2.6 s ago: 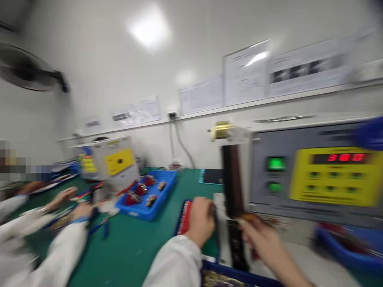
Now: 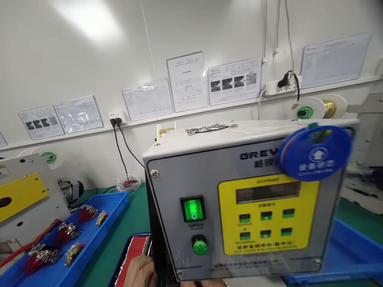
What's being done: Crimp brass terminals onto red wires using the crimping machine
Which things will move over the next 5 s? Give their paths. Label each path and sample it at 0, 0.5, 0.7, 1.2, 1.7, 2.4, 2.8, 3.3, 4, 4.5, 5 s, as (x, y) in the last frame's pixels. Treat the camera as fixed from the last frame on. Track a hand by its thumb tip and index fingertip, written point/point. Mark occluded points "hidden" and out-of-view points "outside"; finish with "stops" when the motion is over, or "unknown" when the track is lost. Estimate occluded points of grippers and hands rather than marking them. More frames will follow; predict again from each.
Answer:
small brass terminal: hidden (175, 272) (177, 269) (174, 284) (172, 285) (175, 277) (176, 278) (175, 275) (176, 277) (177, 276) outside
short insulated wires: hidden hidden hidden (160, 275) (161, 278) (164, 277) (164, 279) (164, 275) (165, 275) (165, 274) outside

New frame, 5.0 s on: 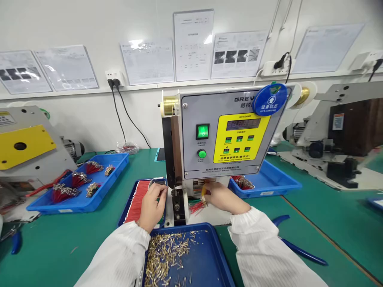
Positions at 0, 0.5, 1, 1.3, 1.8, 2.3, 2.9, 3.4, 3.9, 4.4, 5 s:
left hand: (165, 189)/(168, 190) (166, 191)/(169, 191) (159, 186)/(162, 184) (137, 191)/(141, 189) (138, 191)/(142, 193) (138, 188)/(142, 191) (154, 199)/(158, 203) (155, 199)/(158, 203) (156, 191)/(159, 193) (156, 189)/(159, 193) (164, 190)/(169, 189)
right hand: (207, 193)/(205, 195) (164, 263)/(168, 248) (182, 249)/(182, 245) (177, 249)/(180, 248) (174, 241)/(176, 243) (168, 246)/(173, 249) (174, 241)/(171, 247) (181, 196)/(184, 195) (180, 190)/(183, 194) stops

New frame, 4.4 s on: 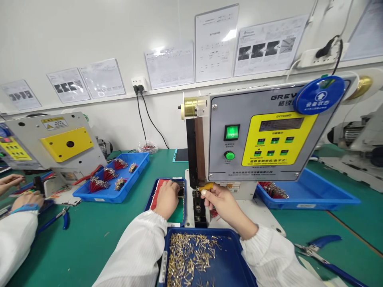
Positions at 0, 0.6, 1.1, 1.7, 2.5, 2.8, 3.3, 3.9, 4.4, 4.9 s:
small brass terminal: (199, 190) (199, 190) (199, 190) (199, 191) (198, 190) (199, 191) (199, 190) (199, 190) (209, 193) (225, 205)
short insulated wires: hidden (190, 189) (192, 189) (191, 189) (192, 189) (192, 189) (192, 189) (192, 189) (203, 194) (218, 210)
left hand: (176, 188)/(178, 192) (184, 190)/(190, 189) (184, 190)/(191, 190) (184, 191)/(191, 190) (186, 191)/(192, 191) (187, 191)/(192, 191) (187, 191)/(191, 189) (187, 191)/(192, 190) (184, 189)/(187, 189) (185, 190)/(187, 191)
right hand: (201, 190)/(204, 196) (202, 190)/(203, 196) (201, 189)/(203, 195) (200, 189)/(204, 195) (200, 189)/(203, 195) (200, 188)/(204, 194) (200, 188)/(203, 195) (200, 189)/(203, 195) (214, 190)/(216, 194) (229, 199)/(228, 201)

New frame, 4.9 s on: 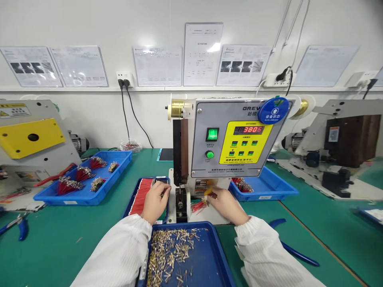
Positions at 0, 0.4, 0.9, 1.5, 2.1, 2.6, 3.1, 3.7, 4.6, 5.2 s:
right hand: (208, 195)/(207, 197) (205, 198)/(204, 198) (206, 195)/(205, 196) (188, 224)/(201, 231) (189, 219)/(201, 227) unknown

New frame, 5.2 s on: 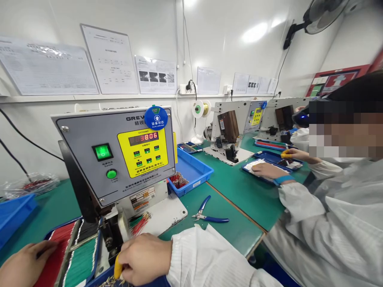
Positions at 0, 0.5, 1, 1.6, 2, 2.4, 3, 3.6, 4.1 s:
small brass terminal: hidden hidden hidden (115, 227) (109, 226) (106, 224) stops
right hand: (121, 277)/(125, 270) (119, 266)/(121, 264) (104, 256)/(103, 251) (117, 227)/(118, 226) (111, 228)/(120, 223) (107, 226)/(113, 224) (107, 224)/(113, 223) (105, 225)/(113, 225) (105, 224)/(115, 228)

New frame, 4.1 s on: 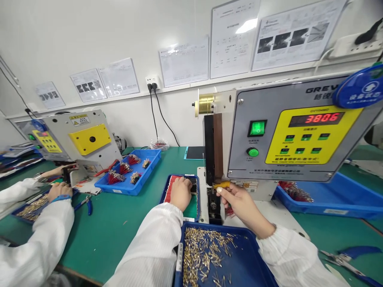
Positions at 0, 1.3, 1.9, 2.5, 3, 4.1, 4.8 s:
small brass terminal: (214, 187) (215, 187) (215, 186) (214, 186) (215, 186) (215, 186) (240, 204)
short insulated wires: hidden (207, 185) (208, 185) (208, 185) (208, 185) (207, 185) (233, 208)
left hand: (189, 184)/(191, 188) (201, 185)/(207, 186) (202, 185)/(207, 185) (203, 186)/(207, 186) (204, 186)/(207, 186) (204, 187)/(206, 186) (201, 185)/(203, 185)
right hand: (216, 187)/(220, 193) (218, 186)/(220, 191) (218, 185)/(220, 191) (218, 186)/(219, 190) (218, 185)/(219, 190) (218, 184)/(219, 190) (244, 197)/(244, 198)

